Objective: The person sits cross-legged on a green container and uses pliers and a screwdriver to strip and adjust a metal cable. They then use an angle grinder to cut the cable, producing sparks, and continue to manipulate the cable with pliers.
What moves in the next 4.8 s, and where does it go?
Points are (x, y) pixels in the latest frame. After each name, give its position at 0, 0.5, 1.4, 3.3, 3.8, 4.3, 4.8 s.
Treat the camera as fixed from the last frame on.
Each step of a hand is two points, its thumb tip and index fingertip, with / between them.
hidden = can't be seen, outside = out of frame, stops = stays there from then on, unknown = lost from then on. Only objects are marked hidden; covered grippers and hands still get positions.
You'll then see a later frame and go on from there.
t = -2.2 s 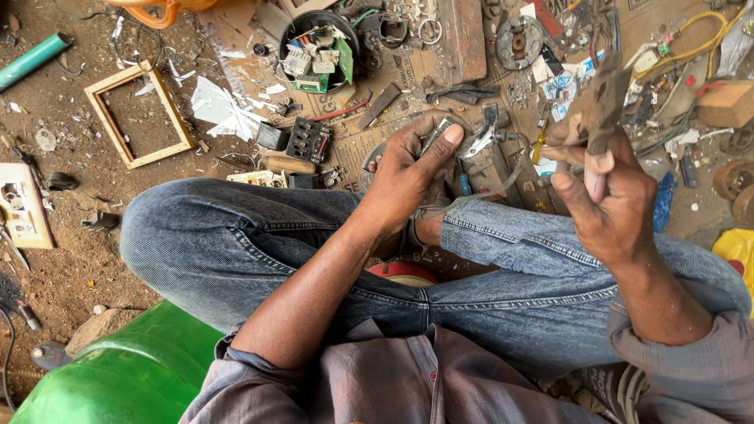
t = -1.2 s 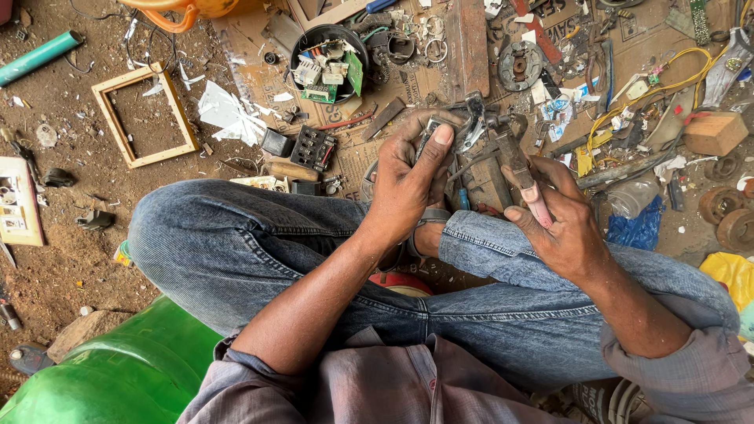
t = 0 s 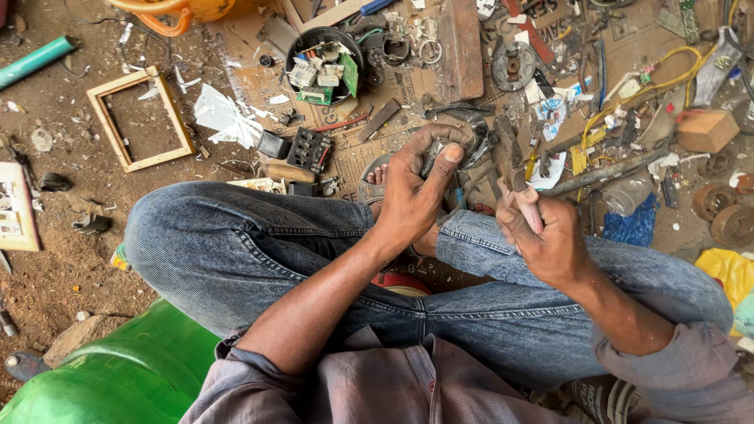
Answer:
pink-handled pliers: (520, 186) (494, 206) (502, 198) hidden hidden (568, 170) (558, 172)
metal brake lever with bracket: (459, 150) (446, 168) (437, 160) hidden outside (288, 114) (460, 186)
left hand: (460, 151)/(463, 141) (430, 141)/(452, 144) (456, 165)/(446, 142) unknown
right hand: (501, 210)/(503, 220) (521, 222)/(482, 235) (530, 216)/(505, 245) unknown

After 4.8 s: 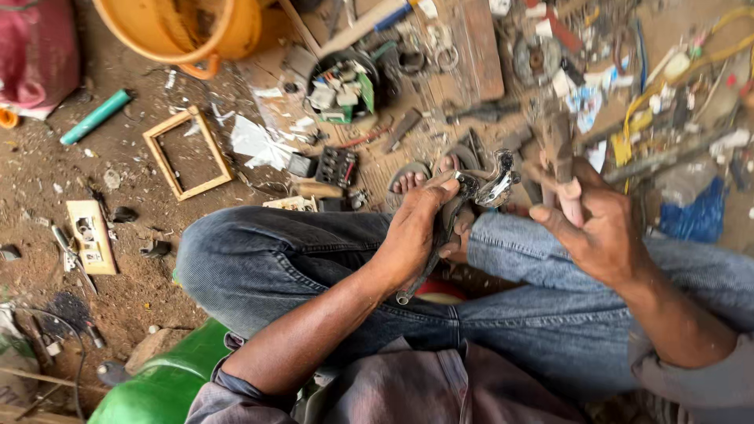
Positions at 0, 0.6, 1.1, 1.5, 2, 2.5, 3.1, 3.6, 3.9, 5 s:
pink-handled pliers: (564, 174) (550, 136) (545, 147) (554, 140) (537, 139) (594, 145) (585, 161) (570, 186) (551, 221) (551, 221)
metal brake lever with bracket: (462, 200) (492, 201) (490, 212) (483, 212) (483, 203) (459, 126) (480, 82) (482, 79) (479, 76) (488, 68)
heavy metal hammer: (512, 153) (512, 153) (512, 153) (512, 153) (512, 153) (512, 153) (512, 153) (536, 79) (575, 69) (614, 61)
left hand: (446, 188)/(472, 192) (496, 232)/(493, 173) (500, 244)/(483, 177) (496, 243)/(473, 211) (482, 228)/(466, 206) (448, 141)/(442, 126) (445, 89)/(454, 78) (451, 84)/(454, 75) (451, 79)/(455, 72) (456, 78)/(458, 70)
right hand: (529, 213)/(534, 179) (509, 212)/(516, 159) (513, 199)/(515, 177) (522, 199)/(541, 197) (521, 193)/(524, 171) (571, 148)/(582, 156) (541, 186)/(551, 166) (554, 135)/(566, 97) (579, 126)/(597, 84) (591, 119)/(610, 78)

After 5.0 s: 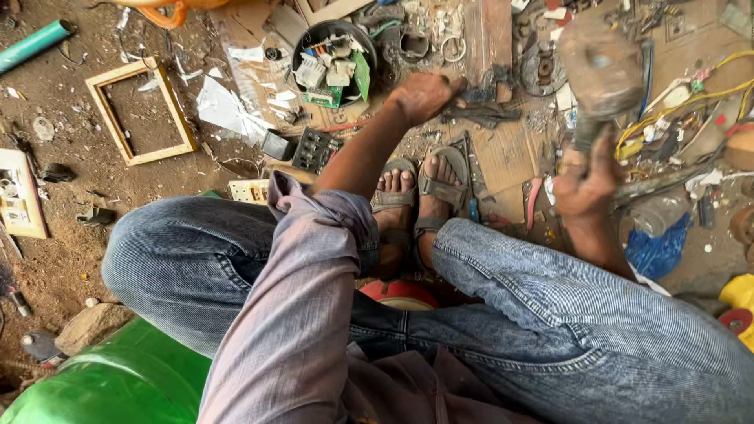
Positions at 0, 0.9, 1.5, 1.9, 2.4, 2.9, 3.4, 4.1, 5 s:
metal brake lever with bracket: (481, 91) (474, 119) (470, 111) (476, 131) (470, 123) (475, 96) (476, 69) (472, 113) (534, 188)
heavy metal hammer: (595, 100) (546, 109) (611, 69) (525, 131) (514, 124) (513, 95) (527, 84) (497, 178) (485, 262)
left hand: (450, 95)/(453, 88) (456, 126)/(441, 126) (455, 112)/(438, 111) (457, 120)/(442, 118) (455, 113)/(441, 112) (458, 99)/(442, 97) (456, 84)/(444, 82) (463, 122)/(444, 117) (495, 201)/(478, 177)
right hand: (569, 150)/(589, 114) (557, 164)/(558, 152) (590, 141)/(589, 139) (544, 153)/(549, 118) (535, 142)/(541, 119) (536, 142)/(543, 119) (539, 127)/(548, 103) (503, 211)/(520, 201) (592, 190)/(586, 179)

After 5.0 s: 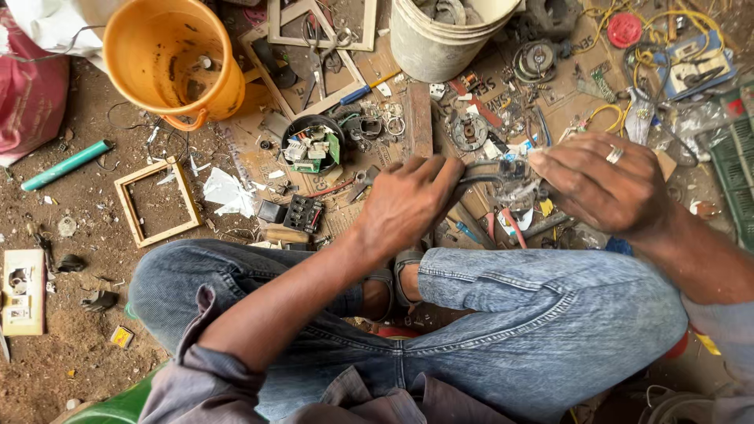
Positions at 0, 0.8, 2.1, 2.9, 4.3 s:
metal brake lever with bracket: (497, 173) (478, 200) (424, 113) (430, 88) (428, 83)
heavy metal hammer: (469, 221) (469, 221) (469, 221) (573, 87) (478, 75)
left hand: (467, 188)/(451, 169) (453, 221)/(441, 190) (418, 138)/(411, 141) (406, 124)/(403, 122) (409, 117)/(403, 92)
right hand: (542, 171)/(535, 157) (512, 228)/(513, 193) (514, 173)/(513, 162) (542, 141)/(544, 147) (484, 124)/(491, 137)

